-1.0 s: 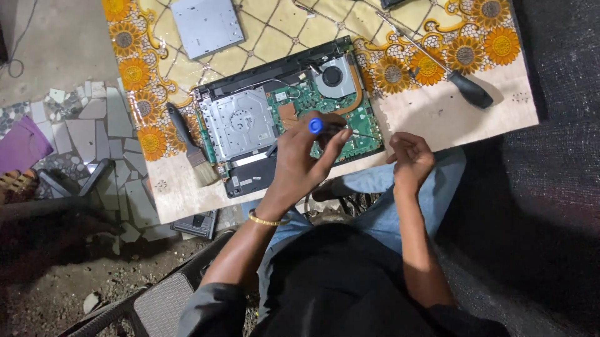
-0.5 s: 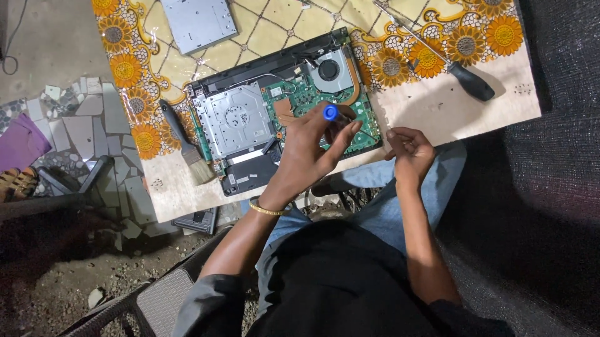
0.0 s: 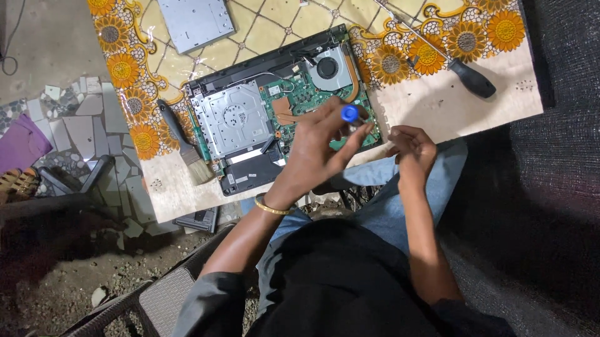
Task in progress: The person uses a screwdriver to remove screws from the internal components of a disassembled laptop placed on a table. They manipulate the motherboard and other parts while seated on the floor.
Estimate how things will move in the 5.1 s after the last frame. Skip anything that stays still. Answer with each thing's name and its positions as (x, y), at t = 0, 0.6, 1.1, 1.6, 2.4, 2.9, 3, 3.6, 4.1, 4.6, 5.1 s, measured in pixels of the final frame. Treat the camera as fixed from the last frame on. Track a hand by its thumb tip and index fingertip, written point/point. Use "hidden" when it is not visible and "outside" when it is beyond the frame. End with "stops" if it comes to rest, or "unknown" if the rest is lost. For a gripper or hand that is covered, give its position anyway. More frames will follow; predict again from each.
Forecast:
blue-capped precision screwdriver: (356, 122) (417, 124) (425, 109) (416, 118) (419, 119) (417, 122) (418, 122) (420, 121) (427, 113) (420, 116) (318, 142)
left hand: (367, 128)/(368, 118) (421, 143)/(408, 108) (417, 122)/(425, 108) (423, 135)/(422, 99) (423, 129)/(427, 111) (420, 132)/(425, 107) (423, 132)/(418, 119) (422, 132)/(430, 115) (421, 124)/(435, 104) (420, 129)/(427, 113) (315, 155)/(316, 146)
right hand: (394, 131)/(394, 129) (406, 121)/(431, 108) (417, 113)/(425, 84) (406, 112)/(446, 100) (423, 124)/(427, 92) (419, 122)/(434, 106) (416, 123)/(439, 111) (426, 130)/(433, 104) (435, 118)/(444, 97) (413, 114)/(441, 113) (430, 134)/(450, 107)

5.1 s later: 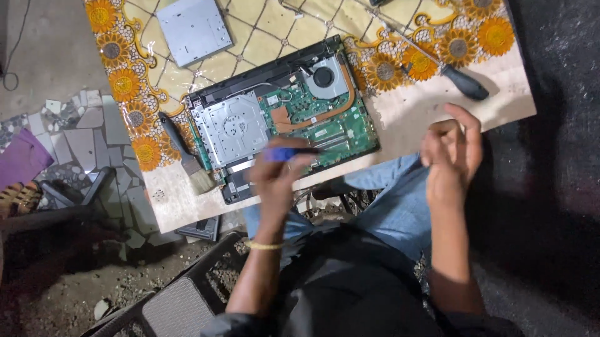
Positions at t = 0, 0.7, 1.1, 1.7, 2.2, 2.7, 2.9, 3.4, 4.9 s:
blue-capped precision screwdriver: (314, 151) (361, 158) (361, 167) (372, 155) (378, 163) (402, 144) (390, 152) (335, 174) (330, 180)
left hand: (311, 164)/(312, 155) (348, 182)/(354, 163) (348, 190)/(357, 170) (363, 179)/(370, 161) (369, 184)/(377, 163) (394, 167)/(401, 144) (379, 171)/(390, 151) (317, 203)/(324, 184) (312, 211)/(318, 197)
right hand: (422, 139)/(440, 113) (433, 137)/(433, 140) (425, 145)/(426, 142) (426, 147)/(426, 144) (425, 146)/(426, 143) (424, 145)/(424, 143) (424, 145)/(423, 143) (394, 116)/(383, 116) (378, 118)/(378, 116)

